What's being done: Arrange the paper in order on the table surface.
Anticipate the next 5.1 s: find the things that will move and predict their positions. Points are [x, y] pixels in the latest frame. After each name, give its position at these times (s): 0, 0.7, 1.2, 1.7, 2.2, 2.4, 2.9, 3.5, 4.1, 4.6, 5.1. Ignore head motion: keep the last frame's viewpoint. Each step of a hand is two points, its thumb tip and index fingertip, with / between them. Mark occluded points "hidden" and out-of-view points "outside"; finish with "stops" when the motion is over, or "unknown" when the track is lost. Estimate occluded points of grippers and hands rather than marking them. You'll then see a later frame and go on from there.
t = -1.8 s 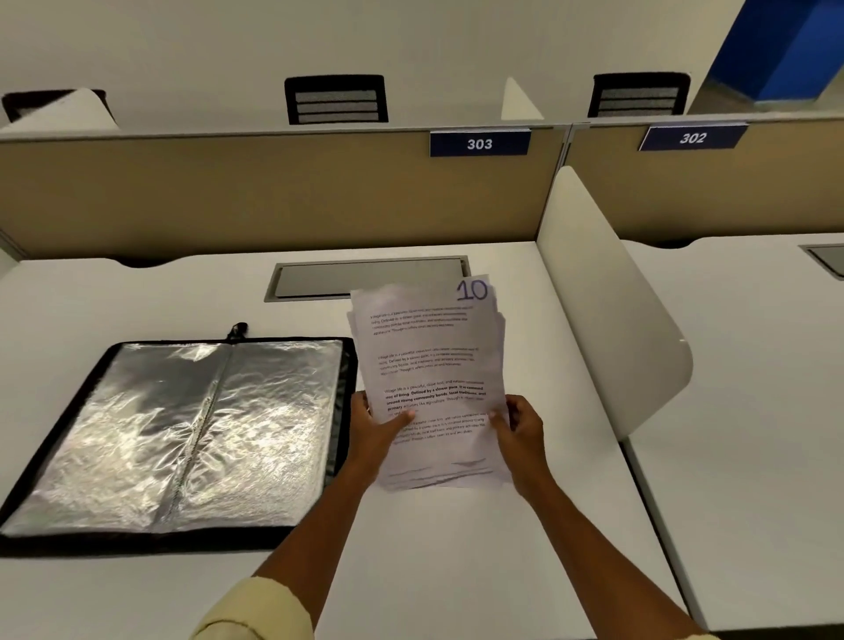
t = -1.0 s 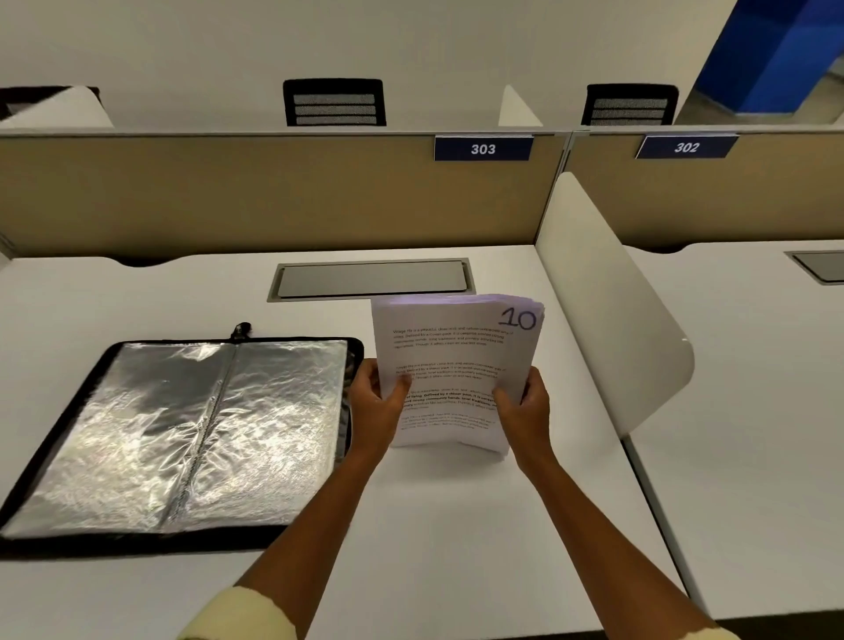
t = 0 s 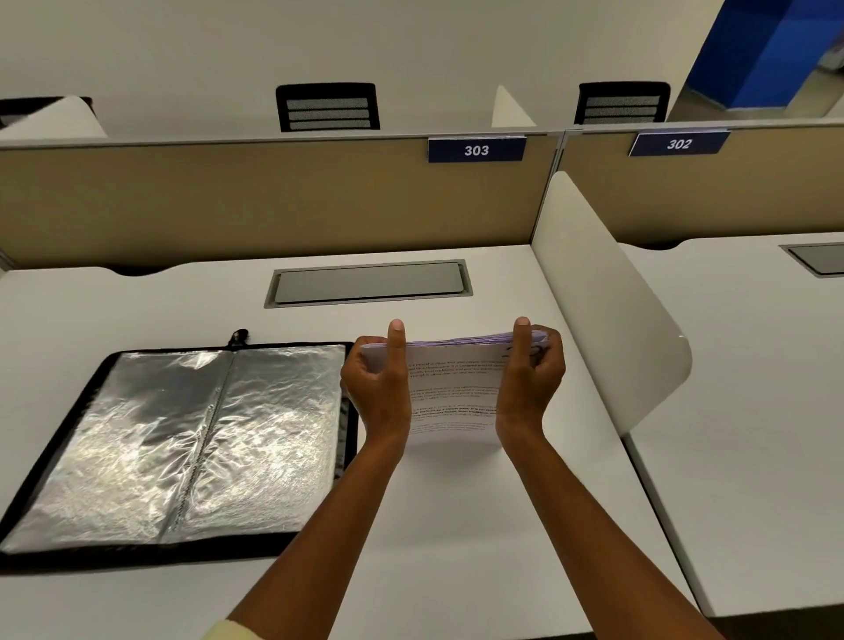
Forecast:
black zip folder with plastic sleeves: [195, 446] [195, 446] [195, 446] [195, 446] [195, 446] [195, 446] [195, 446] [195, 446] [195, 447] [198, 449] [240, 454]
stack of printed papers: [454, 388] [449, 382] [451, 392] [394, 375] [298, 410] [274, 415] [213, 423] [201, 436] [208, 435] [209, 438] [252, 442]
printed sheet numbered 10: [454, 391] [449, 385] [451, 395] [394, 375] [298, 410] [274, 415] [213, 423] [201, 436] [208, 435] [209, 438] [252, 442]
left hand: [394, 328]/[393, 359] [402, 416]/[394, 392] [393, 439]/[398, 421] [334, 431]/[339, 428] [231, 467]/[234, 467] [203, 466]/[205, 463] [137, 465]/[140, 466] [124, 474]/[112, 492] [84, 459]/[64, 457] [48, 452]/[46, 453] [87, 437]/[94, 432]
right hand: [526, 326]/[521, 336] [491, 417]/[498, 403] [497, 435]/[495, 424] [447, 429]/[446, 422] [356, 451]/[358, 442] [328, 456]/[330, 446] [257, 467]/[255, 459] [242, 474]/[250, 463] [310, 456]/[349, 446] [344, 437]/[356, 439] [407, 446]/[412, 443]

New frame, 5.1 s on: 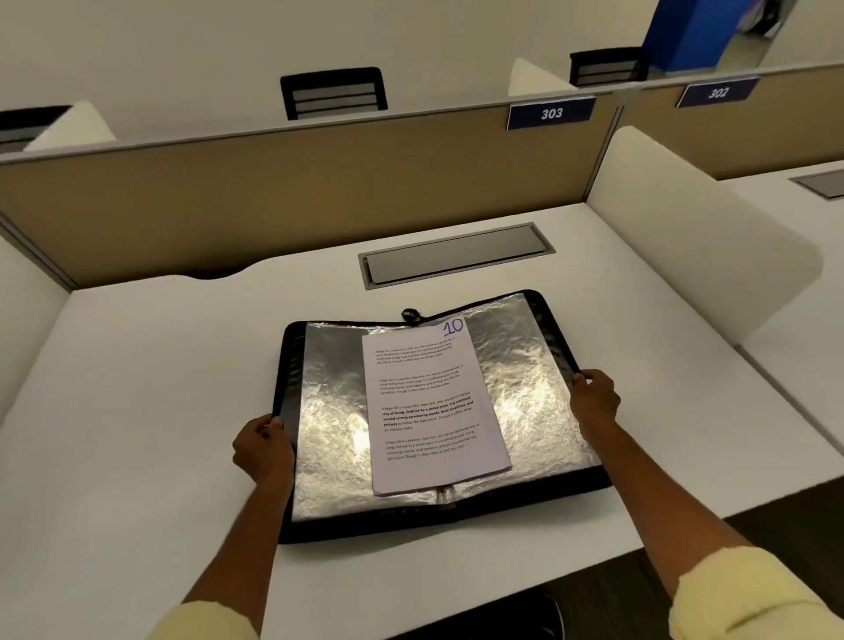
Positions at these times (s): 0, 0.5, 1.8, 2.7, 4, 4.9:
black zip folder with plastic sleeves: [430, 414] [548, 407] [654, 416] stops
stack of printed papers: [430, 404] [545, 395] [644, 403] stops
printed sheet numbered 10: [430, 404] [544, 395] [640, 403] [637, 405] [640, 403] [644, 401]
left hand: [277, 424]/[276, 420] [397, 406]/[393, 403] [521, 458]/[530, 459] [615, 429]/[593, 414] [551, 438]/[524, 427] [610, 428]/[589, 420]
right hand: [582, 379]/[578, 379] [711, 377]/[700, 376] [780, 400]/[769, 395] [684, 397]/[681, 385] [749, 388]/[753, 374] [709, 397]/[708, 398]

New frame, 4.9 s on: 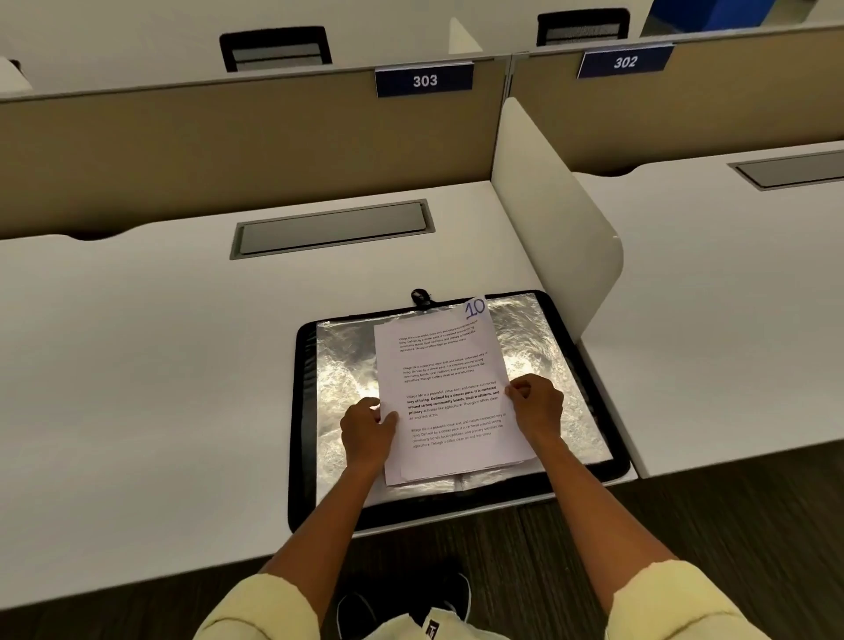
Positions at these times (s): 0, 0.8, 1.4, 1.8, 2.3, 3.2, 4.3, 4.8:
printed sheet numbered 10: [446, 389] [417, 361] [279, 393] [225, 415] [216, 435] [223, 441] [215, 439] [215, 439]
left hand: [393, 413]/[381, 404] [369, 389]/[364, 396] [208, 424]/[218, 433] [156, 444]/[158, 442] [154, 463]/[152, 441] [179, 487]/[176, 436] [315, 439]/[309, 386] [395, 427]/[378, 373]
right hand: [510, 391]/[511, 392] [473, 373]/[476, 372] [338, 399]/[339, 399] [286, 418]/[286, 415] [280, 437]/[281, 426] [254, 471]/[258, 448] [367, 417]/[396, 383] [458, 392]/[491, 363]

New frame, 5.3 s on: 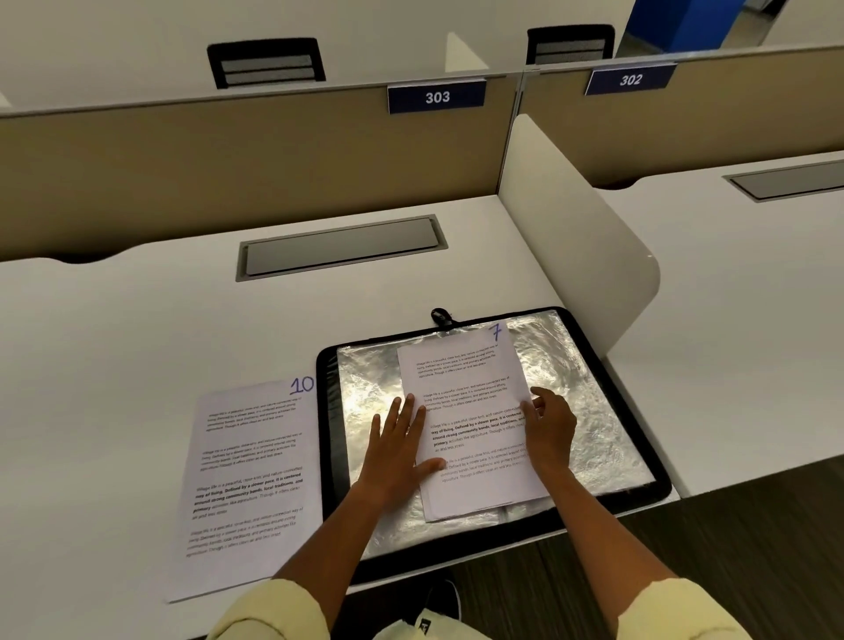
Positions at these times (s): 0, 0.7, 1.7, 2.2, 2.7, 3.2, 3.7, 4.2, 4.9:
printed sheet numbered 7: [473, 417] [473, 385] [322, 450] [185, 519] [63, 542] outside outside outside outside
left hand: [445, 460]/[417, 402] [436, 423]/[407, 387] [250, 505]/[246, 496] [76, 594]/[73, 591] outside outside outside outside outside
right hand: [527, 405]/[531, 396] [532, 384]/[529, 386] [378, 439]/[377, 443] [243, 512]/[250, 505] [106, 537]/[111, 532] [5, 529]/outside outside outside outside

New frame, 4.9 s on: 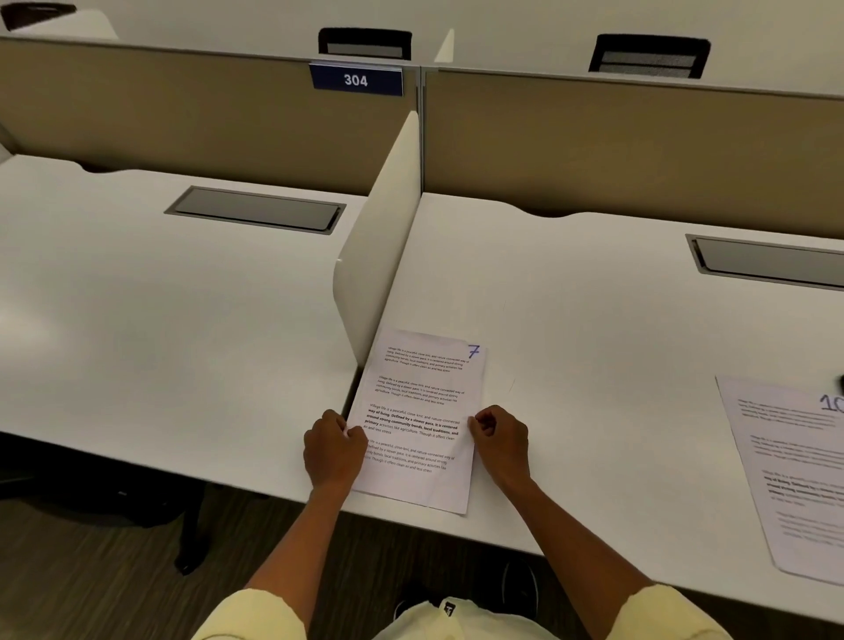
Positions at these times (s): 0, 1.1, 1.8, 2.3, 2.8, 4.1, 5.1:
left hand: [355, 431]/[348, 431] [442, 434]/[421, 384] [605, 489]/[587, 428] [813, 577]/[778, 495] outside outside outside
right hand: [472, 421]/[477, 423] [480, 431]/[505, 391] [633, 494]/[678, 457] outside outside outside outside

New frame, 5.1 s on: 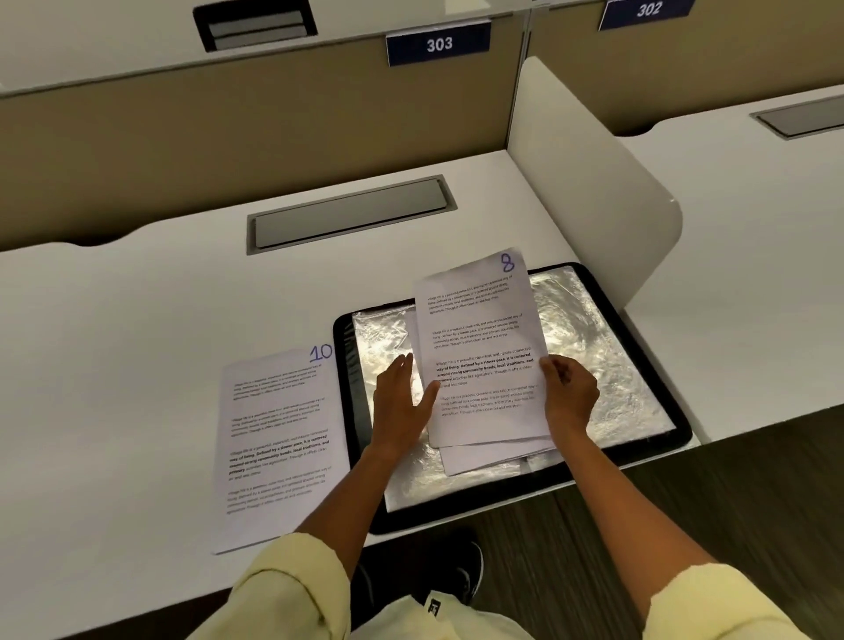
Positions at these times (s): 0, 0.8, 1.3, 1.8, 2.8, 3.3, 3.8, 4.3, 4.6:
printed sheet numbered 8: [484, 350] [321, 371] [151, 452] [40, 516] outside stops
left hand: [436, 382]/[408, 355] [261, 416]/[265, 412] [80, 505]/[86, 511] outside outside outside [41, 549]/[29, 504] [203, 494]/[195, 445] [288, 469]/[279, 417]
right hand: [546, 361]/[543, 360] [380, 380]/[377, 385] [219, 454]/[225, 451] [114, 509]/[125, 500] [28, 565]/[56, 525] outside/[46, 532] [73, 540]/[116, 471] [225, 488]/[265, 432] [320, 460]/[358, 411]

